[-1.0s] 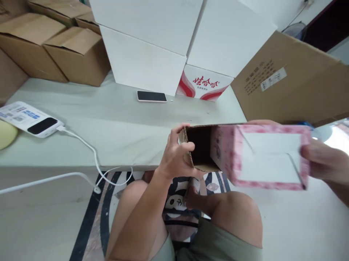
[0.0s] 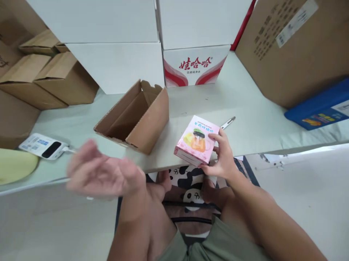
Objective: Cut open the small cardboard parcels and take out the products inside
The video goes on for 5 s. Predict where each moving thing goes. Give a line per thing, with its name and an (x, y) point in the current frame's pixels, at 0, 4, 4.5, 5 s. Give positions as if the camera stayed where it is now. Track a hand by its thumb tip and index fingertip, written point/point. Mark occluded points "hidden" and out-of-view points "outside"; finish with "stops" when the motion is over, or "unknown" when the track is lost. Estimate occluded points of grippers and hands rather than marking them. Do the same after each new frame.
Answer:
small brown cardboard parcel: (135, 118) (245, 56) (248, 83) (243, 67)
pink product box: (196, 141) hidden (223, 66) hidden
left hand: (164, 142)/(151, 123) (194, 142)/(198, 143) (203, 142)/(207, 144) (210, 144)/(211, 146)
right hand: (200, 164)/(206, 135) (252, 97)/(263, 93) (253, 77)/(254, 80) (254, 56)/(245, 66)

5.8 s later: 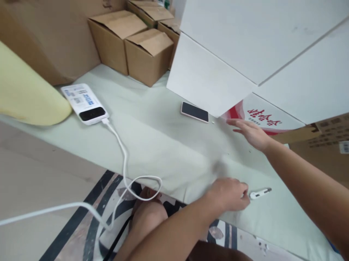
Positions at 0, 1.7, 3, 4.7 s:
small brown cardboard parcel: (148, 55) (148, 55) (197, 159) (237, 188)
white utility knife: (260, 193) (260, 193) (260, 193) outside
left hand: (246, 198)/(244, 200) (235, 220)/(225, 217) (262, 203)/(241, 170) (255, 210)/(252, 190)

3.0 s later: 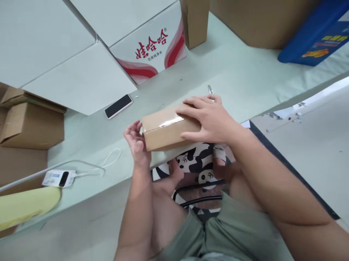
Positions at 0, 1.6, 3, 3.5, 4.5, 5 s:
small brown cardboard parcel: (172, 127) (208, 115) (194, 121) (194, 121) (199, 121) (195, 125)
white utility knife: (210, 90) (203, 84) (227, 118) (246, 103) hidden hidden
left hand: (142, 138)/(134, 126) (150, 144)/(147, 131) (151, 144)/(147, 129) (147, 146)/(141, 130) (155, 148)/(161, 137) (142, 154)/(158, 142)
right hand: (181, 133)/(176, 114) (212, 114)/(210, 113) (203, 110)/(199, 123) (271, 84)/(224, 103) (237, 110)/(205, 115) (214, 127)/(200, 124)

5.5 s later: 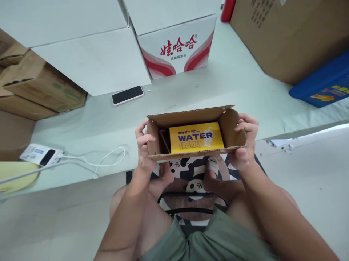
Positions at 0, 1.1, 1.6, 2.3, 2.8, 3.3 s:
small brown cardboard parcel: (195, 133) (168, 159) (170, 164) (167, 185) (156, 190) (157, 188)
yellow product box: (195, 137) hidden hidden (204, 172) (194, 170) hidden
left hand: (141, 148)/(154, 142) (144, 183)/(156, 166) (143, 181)/(158, 166) (139, 177)/(156, 162) (126, 169)/(144, 168) (129, 162)/(144, 164)
right hand: (237, 150)/(229, 128) (166, 159)/(170, 148) (182, 152)/(176, 150) (183, 158)/(189, 161) (178, 160)/(178, 161) (183, 162)/(172, 160)

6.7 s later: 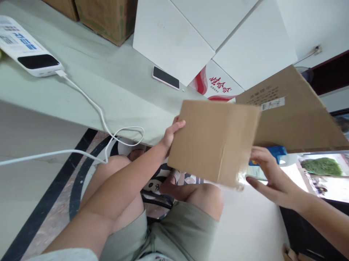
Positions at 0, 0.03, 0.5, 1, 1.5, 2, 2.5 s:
small brown cardboard parcel: hidden hidden (193, 135) (191, 132) (203, 125) (200, 127) (195, 110)
yellow product box: hidden hidden (235, 158) (228, 157) (226, 127) (228, 135) (229, 142)
right hand: (243, 174)/(238, 152) (240, 176)/(237, 153) (229, 173)/(226, 131) (216, 161)/(212, 138) (215, 143)/(222, 106) unknown

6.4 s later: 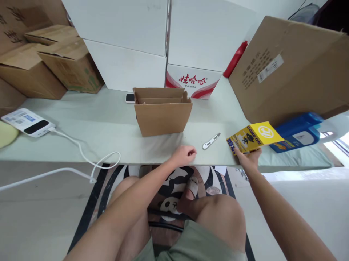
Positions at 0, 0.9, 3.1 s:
yellow product box: (254, 138) (222, 84) hidden
left hand: (193, 155)/(195, 157) (199, 153)/(199, 158) (193, 146)/(193, 151)
right hand: (234, 148)/(252, 148) (211, 100)/(214, 96) (221, 96)/(217, 100)

